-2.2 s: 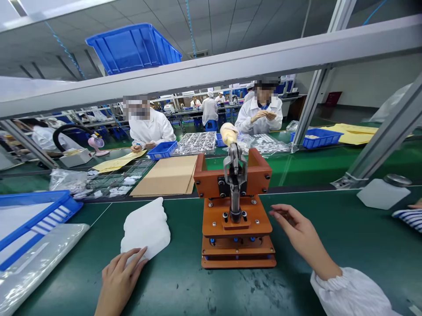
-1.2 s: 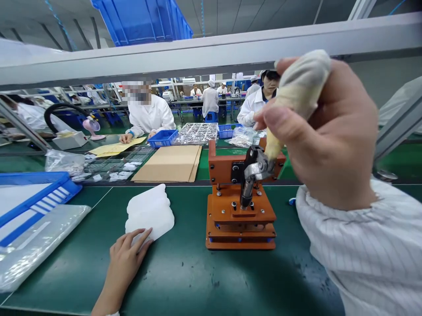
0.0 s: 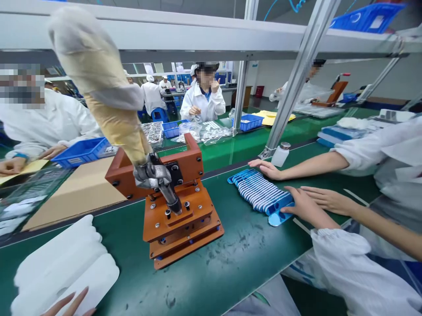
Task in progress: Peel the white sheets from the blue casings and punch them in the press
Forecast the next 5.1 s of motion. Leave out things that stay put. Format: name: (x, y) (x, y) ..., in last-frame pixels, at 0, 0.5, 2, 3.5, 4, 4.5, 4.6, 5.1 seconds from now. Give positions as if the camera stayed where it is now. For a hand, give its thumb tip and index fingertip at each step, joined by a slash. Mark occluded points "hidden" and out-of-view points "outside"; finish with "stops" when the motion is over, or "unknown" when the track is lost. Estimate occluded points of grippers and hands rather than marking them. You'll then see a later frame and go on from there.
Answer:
oblong casing with blue film: hidden (300, 235) (190, 290) (198, 277) (199, 273) stops
blue backing film: hidden (300, 235) (192, 286) (200, 277) (201, 273) (202, 268) (204, 274) (204, 269)
stack of white sheets: (66, 284) (68, 296) stops

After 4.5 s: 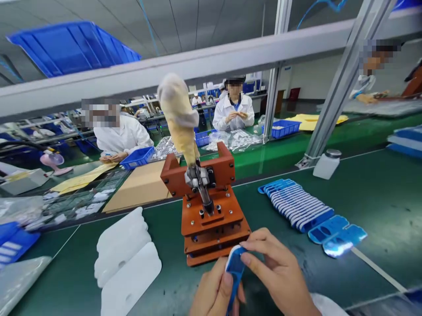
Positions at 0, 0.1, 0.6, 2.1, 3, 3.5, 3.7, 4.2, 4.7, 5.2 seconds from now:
oblong casing with blue film: (233, 274) (236, 280) (235, 277) hidden hidden hidden hidden (209, 292) (205, 292) (204, 305)
blue backing film: (235, 274) (237, 280) (237, 275) hidden hidden hidden hidden (210, 305) (206, 312) outside
right hand: (244, 256)/(240, 252) (245, 257)/(242, 254) (254, 255)/(255, 261) unknown

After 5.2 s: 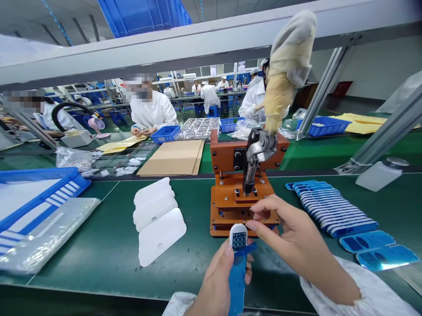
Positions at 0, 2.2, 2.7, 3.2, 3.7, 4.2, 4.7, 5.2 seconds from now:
oblong casing with blue film: (237, 263) hidden hidden (239, 246) (234, 260) (249, 221) (245, 214) (244, 214)
blue backing film: (238, 277) hidden outside hidden hidden hidden hidden hidden

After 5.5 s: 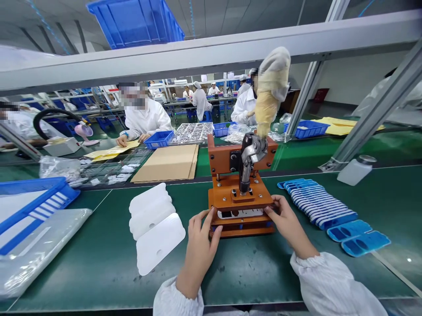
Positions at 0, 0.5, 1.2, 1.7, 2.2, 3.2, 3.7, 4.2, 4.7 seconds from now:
white oblong sheet with hole: hidden (164, 238) (163, 238) (161, 232) (191, 254) (248, 247) (245, 214) (242, 214) (241, 213)
left hand: (213, 227)/(211, 211) (160, 252)/(160, 243) (164, 253)/(166, 249) (161, 236)/(164, 234) (184, 249)/(188, 265) (228, 265)/(223, 236) (216, 225)/(215, 213) (220, 227)/(219, 212) (220, 226)/(218, 212)
right hand: (264, 204)/(267, 200) (284, 221)/(289, 216) (287, 222)/(290, 219) (287, 224)/(290, 220) (270, 256)/(263, 244) (274, 253)/(270, 224) (263, 215)/(273, 202) (256, 213)/(263, 198) (257, 212)/(261, 201)

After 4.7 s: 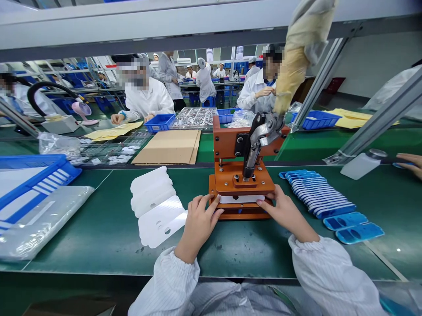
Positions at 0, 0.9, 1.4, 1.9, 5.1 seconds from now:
cloth-wrapped press lever: (300, 53) (300, 53) (300, 53) (285, 158) (262, 86)
white oblong sheet with hole: (241, 198) (242, 199) (240, 198) hidden (104, 186)
left hand: (219, 209)/(219, 196) (221, 210)/(220, 197) (214, 208)/(212, 191) (214, 210)/(212, 193) (100, 191)/(97, 193)
right hand: (257, 198)/(262, 188) (260, 201)/(264, 196) outside/(315, 28) unknown

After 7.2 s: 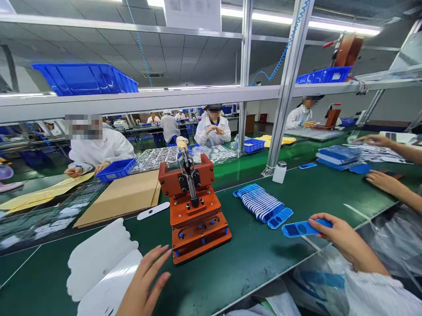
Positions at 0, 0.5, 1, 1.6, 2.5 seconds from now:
oblong casing with blue film: (306, 228) (200, 269) (190, 276) (198, 254) (197, 258)
left hand: (165, 270)/(169, 251) (195, 251)/(207, 247) (192, 262)/(206, 251) (198, 259)/(209, 249) (197, 261)/(212, 259)
right hand: (303, 221)/(305, 220) (222, 250)/(223, 252) (208, 243)/(208, 240) (211, 234)/(214, 240) (206, 236)/(216, 226)

